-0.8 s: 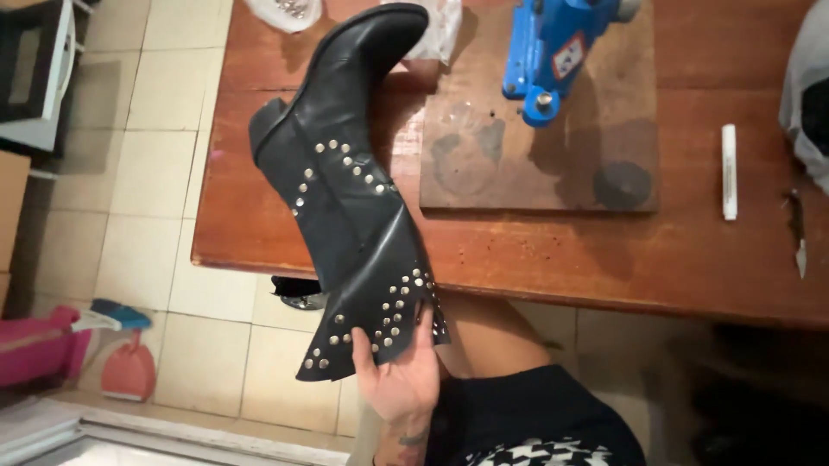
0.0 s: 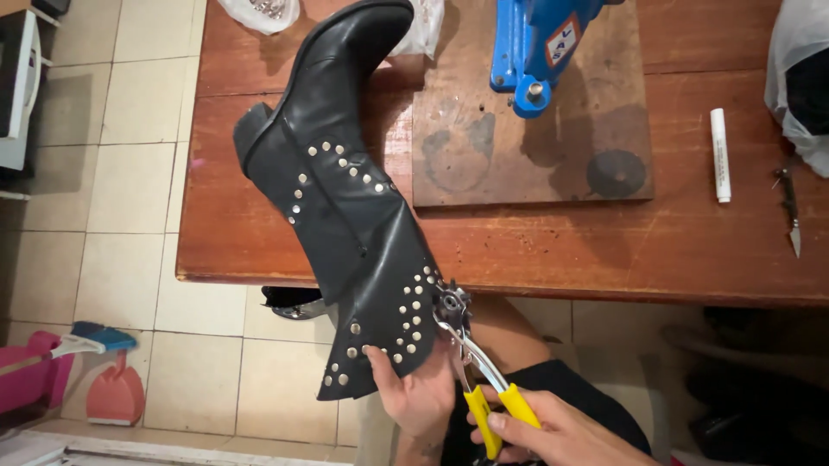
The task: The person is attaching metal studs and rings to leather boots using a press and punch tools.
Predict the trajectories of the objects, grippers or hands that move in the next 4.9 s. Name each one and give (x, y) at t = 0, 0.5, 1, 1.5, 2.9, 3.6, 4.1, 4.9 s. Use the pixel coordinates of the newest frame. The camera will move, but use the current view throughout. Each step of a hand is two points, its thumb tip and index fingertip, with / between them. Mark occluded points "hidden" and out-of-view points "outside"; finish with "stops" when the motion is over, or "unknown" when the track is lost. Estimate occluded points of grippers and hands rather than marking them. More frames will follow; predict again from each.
black studded leather boot: (341, 207) (338, 215) (335, 224) (341, 233) (321, 252) (324, 260) (342, 257) (340, 273)
yellow-handled rotary punch pliers: (475, 365) (469, 342) (454, 340) (459, 357) (439, 397) (439, 399) (450, 393) (443, 417)
left hand: (367, 351)/(394, 302) (384, 357)/(403, 315) (415, 336)/(402, 319) (408, 341)/(413, 332) (390, 351)/(412, 350) (385, 359)/(386, 347) (409, 358)/(397, 347) (398, 377)/(398, 378)
right hand: (492, 415)/(471, 409) (480, 395)/(463, 389) (461, 385)/(458, 351) (466, 402)/(453, 367) (446, 445)/(434, 425) (448, 441)/(431, 413) (458, 432)/(443, 408) outside/(429, 433)

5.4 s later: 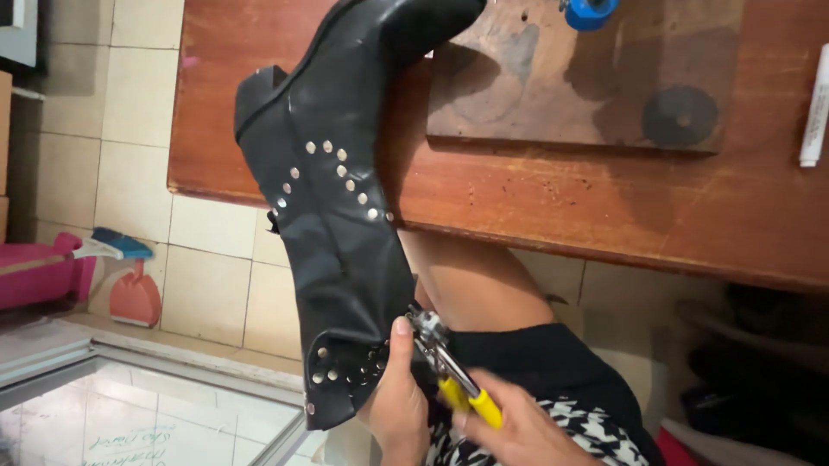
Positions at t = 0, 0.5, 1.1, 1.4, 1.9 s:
left hand: (398, 325)/(387, 315) (396, 315)/(371, 304) (396, 326)/(387, 314) (402, 324)/(389, 310) (405, 332)/(403, 313)
right hand: (453, 431)/(442, 396) (449, 395)/(445, 380) (453, 398)/(440, 389) stops

